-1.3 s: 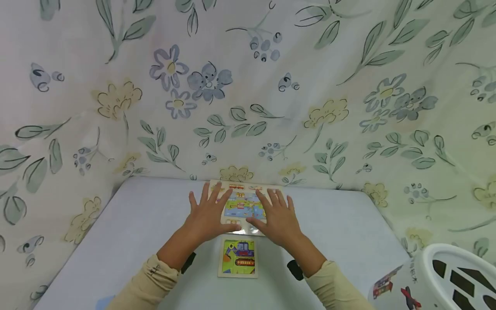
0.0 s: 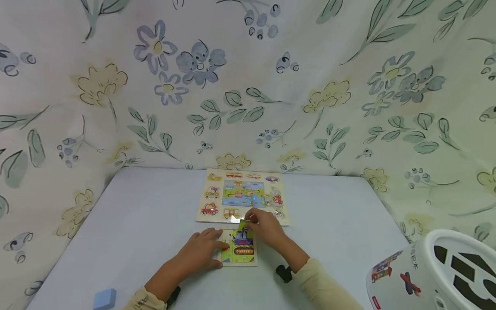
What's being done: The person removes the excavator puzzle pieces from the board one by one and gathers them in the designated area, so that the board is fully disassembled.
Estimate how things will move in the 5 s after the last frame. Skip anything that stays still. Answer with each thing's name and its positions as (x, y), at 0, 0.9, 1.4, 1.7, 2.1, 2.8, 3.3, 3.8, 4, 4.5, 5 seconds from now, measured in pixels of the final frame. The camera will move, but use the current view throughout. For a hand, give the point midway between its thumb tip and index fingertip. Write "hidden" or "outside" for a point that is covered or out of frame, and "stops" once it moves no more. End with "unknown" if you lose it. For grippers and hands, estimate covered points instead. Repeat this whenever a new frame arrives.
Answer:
joined pair of green and purple puzzle pieces: (239, 232) (237, 235) (232, 234) (233, 235) (238, 231) (267, 235) hidden hidden hidden (269, 235) (269, 235)
green corner puzzle piece with cab edge: (250, 234) (250, 234) (250, 234) (250, 234) (250, 234) (250, 234) (250, 234) (250, 235) (249, 235) (282, 230) (286, 237)
right hand: (244, 226) (247, 233) (232, 238) (235, 235) (239, 227) (272, 232) (255, 233) (245, 241) (244, 239) (280, 226) (284, 233)

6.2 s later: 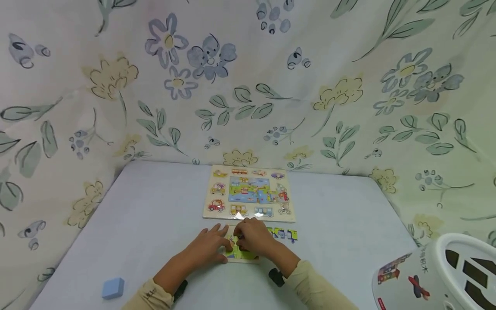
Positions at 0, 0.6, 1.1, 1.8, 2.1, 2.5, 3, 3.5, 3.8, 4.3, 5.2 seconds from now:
green puzzle piece with excavator bucket: (236, 242) (260, 234) (268, 244) hidden hidden hidden hidden hidden hidden hidden (269, 245)
purple and red center puzzle piece: (244, 243) (244, 243) (244, 243) (244, 241) (244, 239) (245, 239) (246, 239) (245, 239) (245, 239) (246, 239) (284, 247)
right hand: (234, 241) (258, 233) (269, 242) (243, 240) (243, 237) (241, 241) (242, 241) (243, 241) (242, 242) (242, 242) (284, 240)

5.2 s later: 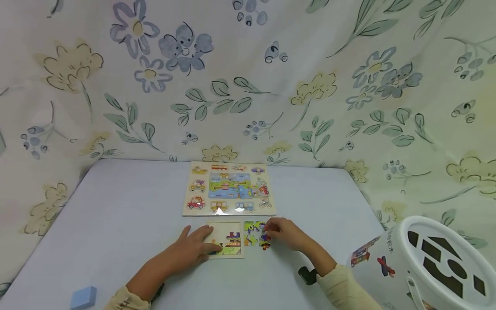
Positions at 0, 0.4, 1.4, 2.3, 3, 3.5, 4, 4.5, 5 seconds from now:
purple and red edge puzzle piece: (235, 239) (235, 239) (234, 240) (276, 241) stops
green corner puzzle piece with blue patch: (215, 252) (215, 252) (215, 252) (215, 252) (215, 252) (214, 249) (214, 247) (239, 244) (251, 257)
right hand: (265, 234) (262, 234) (236, 243) (278, 241) (275, 238) (218, 246) (214, 246) (238, 238) (252, 252)

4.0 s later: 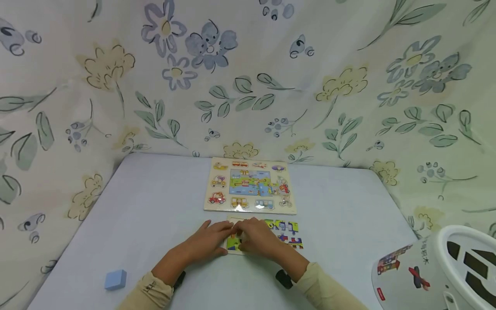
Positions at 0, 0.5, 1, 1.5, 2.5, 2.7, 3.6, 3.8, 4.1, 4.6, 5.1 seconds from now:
green corner puzzle piece with blue patch: (233, 243) (258, 242) (270, 255) stops
green edge puzzle piece with track: (243, 247) (243, 247) (243, 247) (243, 247) (243, 248) (250, 245) (285, 258) stops
right hand: (233, 242) (257, 236) (271, 250) (256, 244) (246, 245) (252, 240) (288, 255) (288, 252) (266, 245) (252, 244) (262, 241)

